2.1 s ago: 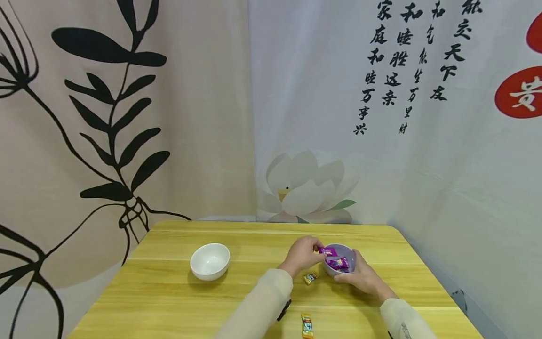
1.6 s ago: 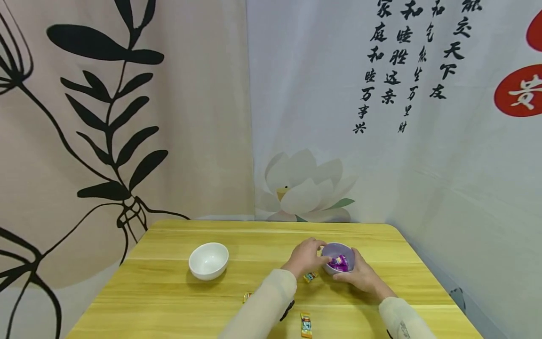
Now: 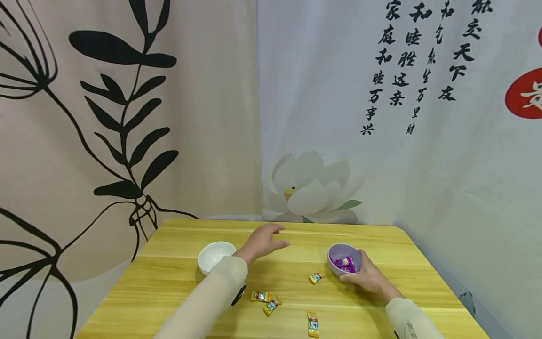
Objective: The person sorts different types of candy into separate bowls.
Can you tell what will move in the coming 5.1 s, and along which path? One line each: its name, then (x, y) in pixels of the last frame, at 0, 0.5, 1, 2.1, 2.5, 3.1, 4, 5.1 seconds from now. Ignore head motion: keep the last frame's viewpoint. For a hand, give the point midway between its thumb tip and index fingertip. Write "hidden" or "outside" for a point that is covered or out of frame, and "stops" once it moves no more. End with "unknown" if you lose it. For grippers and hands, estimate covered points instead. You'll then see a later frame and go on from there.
yellow wrapped candy: (261, 297) (261, 297) (261, 297) (261, 297) (261, 297) (261, 297) (259, 296) (243, 256)
left hand: (282, 235) (260, 235) (226, 240) (212, 256) stops
right hand: (345, 262) (345, 263) (346, 262) (328, 237) (288, 250) (262, 285) (256, 298) (239, 258)

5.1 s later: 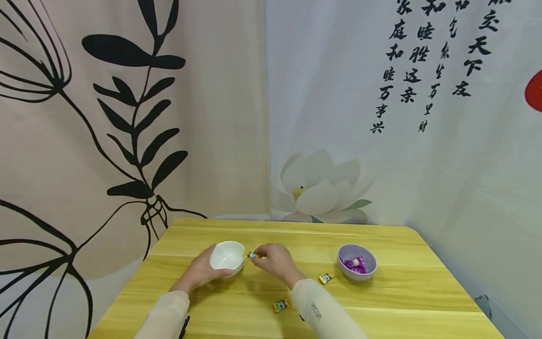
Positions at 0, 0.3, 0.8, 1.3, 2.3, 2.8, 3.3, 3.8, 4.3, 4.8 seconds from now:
yellow wrapped candy: (252, 255) (241, 252) (226, 263) stops
yellow wrapped candy: (281, 305) (281, 305) (281, 305) (281, 305) (281, 305) (282, 305) (282, 305) (281, 305) (281, 305) (276, 294)
right hand: (248, 258) (238, 256) (229, 251) (249, 254) (280, 293) (279, 301) (278, 303) (279, 304) (278, 303) (273, 292)

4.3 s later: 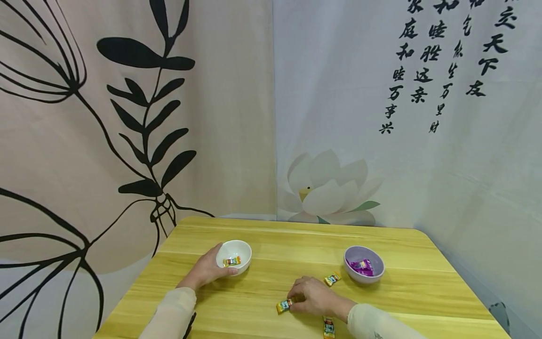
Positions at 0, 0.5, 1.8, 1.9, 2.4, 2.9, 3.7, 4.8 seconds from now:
yellow wrapped candy: (285, 305) (281, 294) (256, 256) (252, 256) (240, 254) (233, 259) stops
right hand: (283, 303) (278, 292) (255, 259) (251, 258) (239, 255) (239, 249) (262, 261) (320, 303)

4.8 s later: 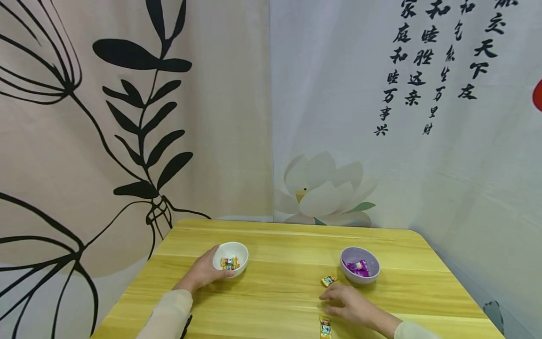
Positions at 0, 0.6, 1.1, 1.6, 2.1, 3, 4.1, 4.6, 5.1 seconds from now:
yellow wrapped candy: (325, 328) (326, 327) (318, 324) (317, 325) (317, 324) (310, 312) (269, 262) (249, 252) (230, 261)
right hand: (316, 303) (320, 318) (313, 321) (315, 322) (313, 322) (308, 312) (266, 263) (247, 255) (229, 255)

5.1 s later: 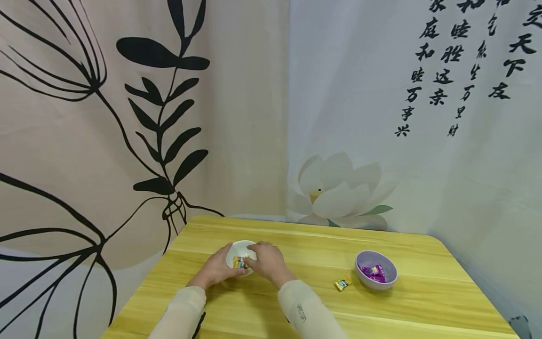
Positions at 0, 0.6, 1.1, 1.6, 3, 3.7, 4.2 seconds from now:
yellow wrapped candy: (342, 284) (342, 284) (342, 284) hidden (315, 275) (281, 253) (254, 248)
right hand: (242, 254) (271, 248) (308, 257) (332, 282) (308, 272) (272, 252) (247, 248)

